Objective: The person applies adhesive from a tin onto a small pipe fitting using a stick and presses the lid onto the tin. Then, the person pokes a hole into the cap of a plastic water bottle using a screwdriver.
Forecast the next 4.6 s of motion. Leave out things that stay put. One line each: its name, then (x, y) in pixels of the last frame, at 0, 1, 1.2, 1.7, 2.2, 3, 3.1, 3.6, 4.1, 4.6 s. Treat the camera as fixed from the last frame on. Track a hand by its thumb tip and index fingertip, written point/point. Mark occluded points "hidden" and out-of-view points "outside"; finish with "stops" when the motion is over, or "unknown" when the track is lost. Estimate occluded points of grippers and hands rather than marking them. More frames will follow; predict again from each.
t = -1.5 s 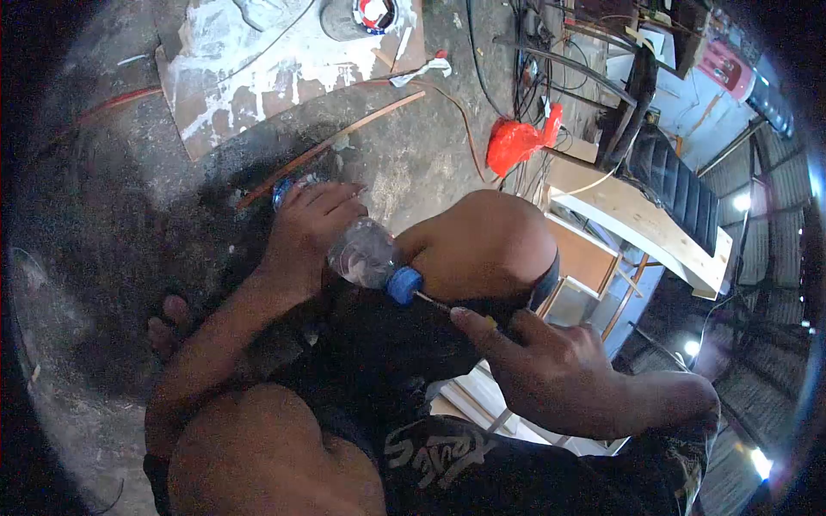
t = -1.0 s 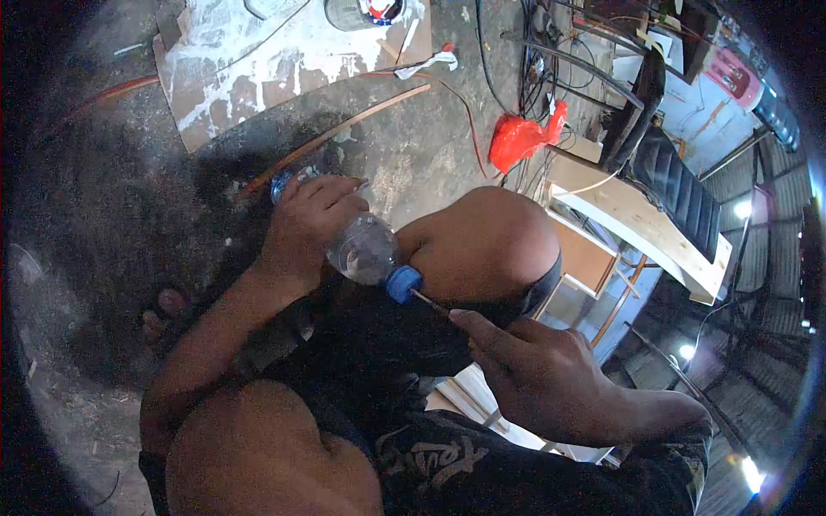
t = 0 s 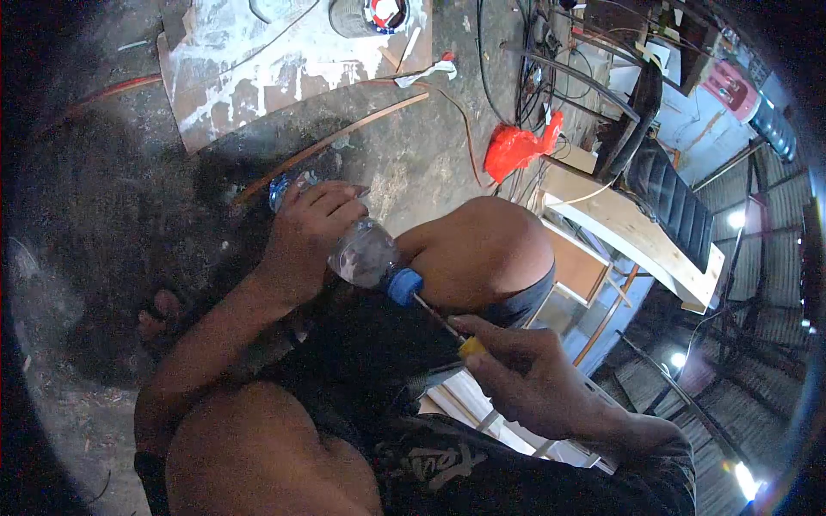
clear plastic water bottle with blue cap: (345, 239) (342, 241) (350, 236) (362, 247) (360, 242) (408, 227) (427, 221) (437, 169) stops
yellow and black screwdriver: (471, 347) (466, 346) (488, 340) (553, 245) (416, 156) (514, 197) stops
small clear plastic fitting smeared with white adhesive: (267, 10) (267, 10) (267, 10) (267, 10) (267, 10) (267, 10) (267, 10) (267, 10) (267, 10) outside
left hand: (344, 234)/(357, 210) (341, 238)/(354, 212) (346, 236)/(355, 209) (374, 251)/(381, 213) (386, 248)/(384, 209) (444, 276)/(472, 180) (448, 274)/(474, 164) (282, 78)/(236, 46) (290, 8)/outside outside
right hand: (469, 353)/(454, 324) (468, 350)/(444, 332) (487, 350)/(472, 315) (560, 266)/(554, 236) (421, 169)/(425, 150) (375, 272)/(360, 170) (400, 263)/(399, 158) (410, 193)/(439, 131) (415, 196)/(438, 137) (421, 186)/(441, 141)

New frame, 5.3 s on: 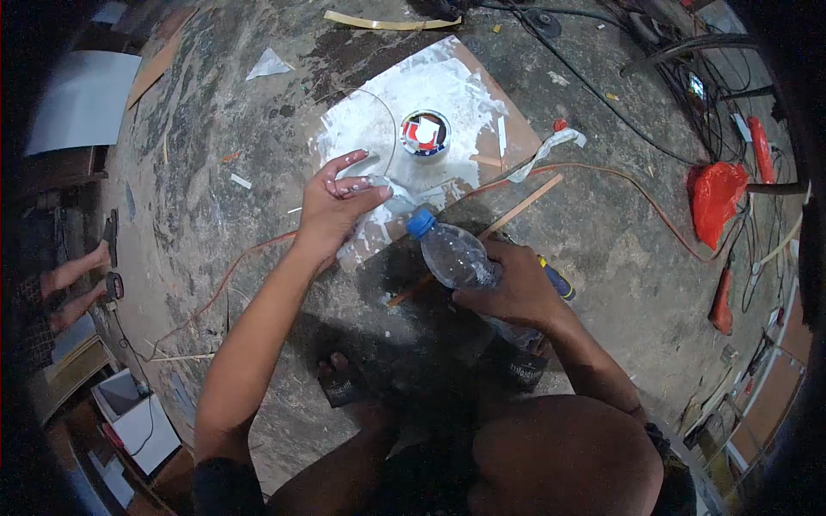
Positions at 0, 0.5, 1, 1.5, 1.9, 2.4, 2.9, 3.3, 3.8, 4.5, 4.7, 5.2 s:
clear plastic water bottle with blue cap: (478, 275) (481, 273) (491, 259) (481, 250) (499, 198) (603, 165) (609, 185) stops
small clear plastic fitting smeared with white adhesive: (370, 190) (372, 201) (372, 224) (362, 213) (337, 204) stops
left hand: (389, 195)/(366, 156) (384, 213)/(358, 157) (390, 236)/(368, 171) (380, 220)/(351, 164) (350, 210)/(313, 174) (348, 212)/(319, 186) (357, 214)/(327, 182) (316, 243)/(283, 197) (225, 477)/(230, 458) (312, 507)/(262, 460) (179, 480)/(136, 481) unknown
right hand: (463, 297)/(471, 257) (478, 299)/(487, 258) (499, 286)/(505, 245) (482, 276)/(487, 217) (488, 226)/(513, 182) (585, 167)/(616, 156) (577, 176)/(616, 168) (567, 186)/(602, 178) (606, 243)/(653, 247) (611, 254)/(660, 248) (612, 253)/(653, 247) (610, 256)/(647, 249)

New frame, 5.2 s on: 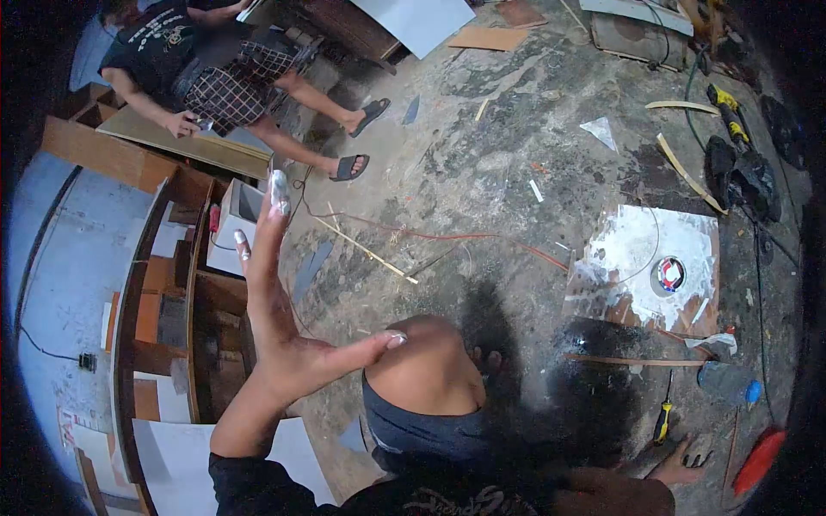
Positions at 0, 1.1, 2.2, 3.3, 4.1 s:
clear plastic water bottle with blue cap: (727, 383) (727, 383) (727, 383) (727, 383) (709, 363)
left hand: (392, 336)/(276, 205) (389, 437)/(366, 354) (420, 348)/(292, 246) (425, 416)/(395, 276) (465, 346)/(457, 318)
right hand: (692, 437)/(712, 450) (690, 445)/(707, 457) (690, 442)/(707, 453) (686, 439)/(706, 446) (693, 362)/(720, 343)

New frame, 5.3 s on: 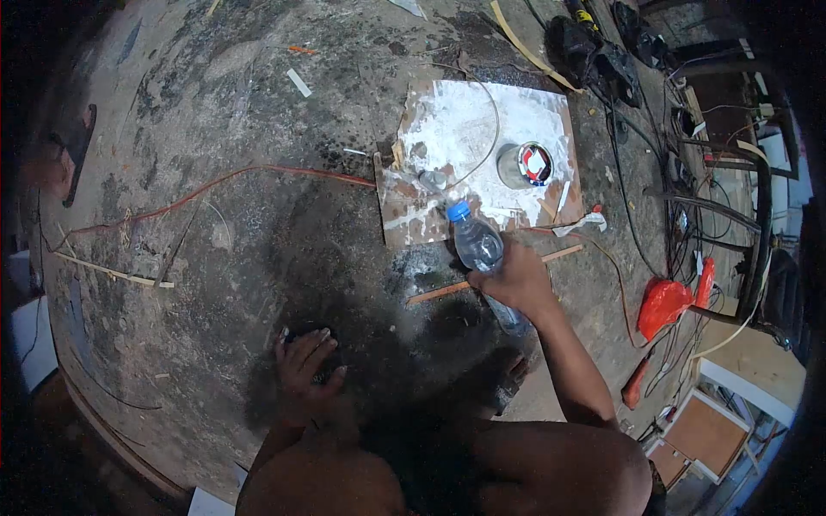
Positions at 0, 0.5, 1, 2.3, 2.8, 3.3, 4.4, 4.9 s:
clear plastic water bottle with blue cap: (490, 268) (513, 255) (551, 285) (570, 312) (577, 318) (565, 322) (547, 317) (548, 317)
right hand: (477, 276)/(495, 247) (496, 266)/(521, 232) (544, 299)/(583, 259) (570, 325)/(591, 280) (582, 336)/(599, 285) (558, 339)/(601, 291) (553, 325)/(592, 282) (547, 326)/(588, 281)

